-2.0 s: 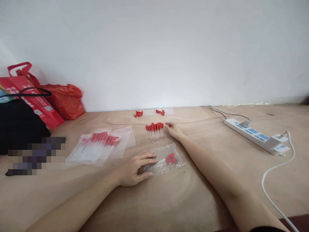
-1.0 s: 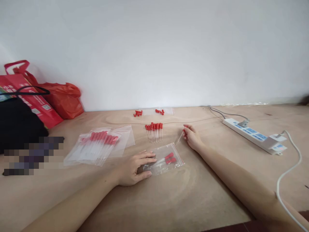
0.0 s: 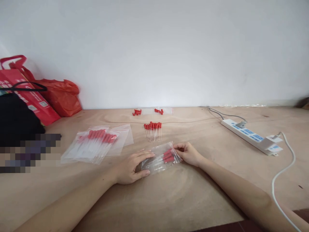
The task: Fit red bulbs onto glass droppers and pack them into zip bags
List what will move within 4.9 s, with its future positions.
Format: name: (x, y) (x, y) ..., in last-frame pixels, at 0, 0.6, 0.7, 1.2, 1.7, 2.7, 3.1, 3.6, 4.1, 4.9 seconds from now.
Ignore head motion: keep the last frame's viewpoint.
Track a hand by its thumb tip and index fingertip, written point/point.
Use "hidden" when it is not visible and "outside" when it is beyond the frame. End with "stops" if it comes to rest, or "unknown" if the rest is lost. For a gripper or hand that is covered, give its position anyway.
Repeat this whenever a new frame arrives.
glass dropper with red bulb: hidden (160, 130) (160, 130) (160, 130) (169, 131) (169, 146) (163, 151) (161, 153) hidden hidden
glass dropper with red bulb: hidden hidden hidden hidden hidden (168, 134) (168, 134) (168, 134) (168, 134) (177, 137)
right hand: (171, 151)/(170, 155) (169, 134)/(169, 135) (166, 129)/(165, 129) (161, 126)/(161, 125) (168, 129)/(168, 129) (179, 140)/(180, 139) (169, 147)/(169, 146) (170, 151)/(167, 150) (175, 133)/(174, 130) (185, 137)/(183, 137)

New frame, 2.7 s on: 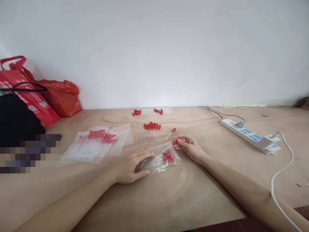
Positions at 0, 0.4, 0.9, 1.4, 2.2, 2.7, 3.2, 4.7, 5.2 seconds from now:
glass dropper with red bulb: (169, 146) (162, 151) (161, 153) hidden hidden hidden hidden hidden hidden
glass dropper with red bulb: (170, 134) (170, 134) (170, 134) (170, 134) (176, 137) (179, 143) (173, 145) (165, 150) hidden
right hand: (178, 140)/(180, 138) (169, 147)/(168, 146) (169, 151)/(167, 150) (175, 132)/(174, 130) (184, 137)/(182, 137) (188, 139)/(186, 140) (182, 143)/(179, 144) (166, 147)/(168, 148) (168, 152)/(172, 152)

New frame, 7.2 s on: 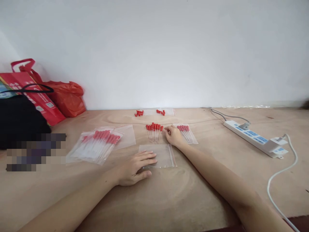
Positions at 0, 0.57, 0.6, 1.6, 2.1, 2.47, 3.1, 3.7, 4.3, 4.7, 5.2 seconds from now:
glass dropper with red bulb: (160, 133) (164, 134) (164, 134) (179, 142) (167, 149) (166, 151) (164, 154) (165, 154) (164, 155) (164, 159) (164, 159)
right hand: (166, 131)/(164, 130) (166, 128)/(166, 128) (167, 127)/(168, 127) (187, 133)/(189, 133) (174, 145)/(177, 145) (170, 148)/(173, 148) (172, 147)/(175, 151) (172, 150)/(171, 148) (172, 146)/(175, 149) (175, 147)/(177, 141) (159, 126)/(158, 125)

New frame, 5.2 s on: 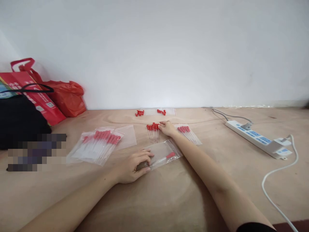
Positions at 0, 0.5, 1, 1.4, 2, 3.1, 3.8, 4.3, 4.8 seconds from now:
glass dropper with red bulb: (159, 131) (167, 128) (189, 136) (179, 144) (168, 153) hidden hidden hidden hidden
glass dropper with red bulb: hidden (165, 133) (167, 132) (167, 132) (167, 132) (180, 131) (176, 144) (168, 152) (164, 155)
left hand: (149, 169)/(150, 168) (149, 169)/(157, 163) (148, 169)/(157, 163) (148, 168)/(157, 163) (149, 169)/(158, 156) (149, 170)/(158, 164) (150, 169)/(157, 156) stops
right hand: (160, 126)/(159, 124) (167, 125)/(167, 124) (194, 128)/(195, 126) (186, 137)/(187, 135) (173, 151)/(174, 151) (180, 126)/(181, 121) (179, 143)/(182, 140) (175, 153)/(172, 155) (172, 150)/(175, 154)

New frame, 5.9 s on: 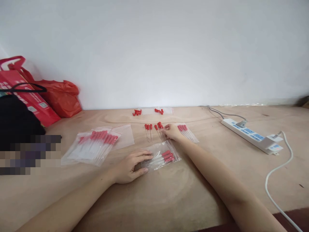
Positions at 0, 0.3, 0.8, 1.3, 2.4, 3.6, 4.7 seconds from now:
glass dropper with red bulb: (164, 131) (175, 129) (178, 138) (164, 151) hidden hidden hidden
glass dropper with red bulb: (161, 131) (169, 130) (169, 130) (169, 130) hidden (163, 152) hidden
right hand: (161, 130)/(164, 129) (173, 131)/(176, 124) (179, 136)/(184, 132) (170, 149)/(170, 148) unknown

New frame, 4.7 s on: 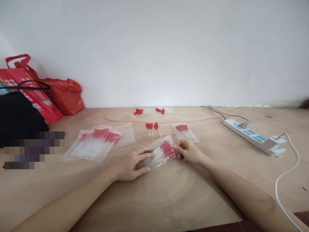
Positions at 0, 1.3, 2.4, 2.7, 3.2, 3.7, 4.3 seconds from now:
clear zip bag: (160, 152) (183, 132) stops
clear zip bag: (126, 135) (154, 155) (155, 155) (156, 155) (157, 153) (158, 157) (159, 156)
glass dropper with red bulb: (159, 130) (159, 130) (184, 136) (180, 140) (167, 148) (160, 160) (160, 158)
glass dropper with red bulb: (157, 131) (157, 131) (157, 131) (157, 131) (157, 131) (157, 131) (168, 126)
left hand: (149, 168)/(156, 156) (144, 174)/(151, 164) (146, 168)/(153, 156) (144, 166)/(153, 152) (146, 167)/(153, 154) (147, 168)/(155, 153) (147, 169)/(156, 158)
right hand: (172, 147)/(177, 150) (167, 133)/(165, 133) (180, 135)/(187, 125) (180, 137)/(186, 130) (175, 144)/(176, 141) (169, 156)/(169, 158) (167, 129)/(169, 126)

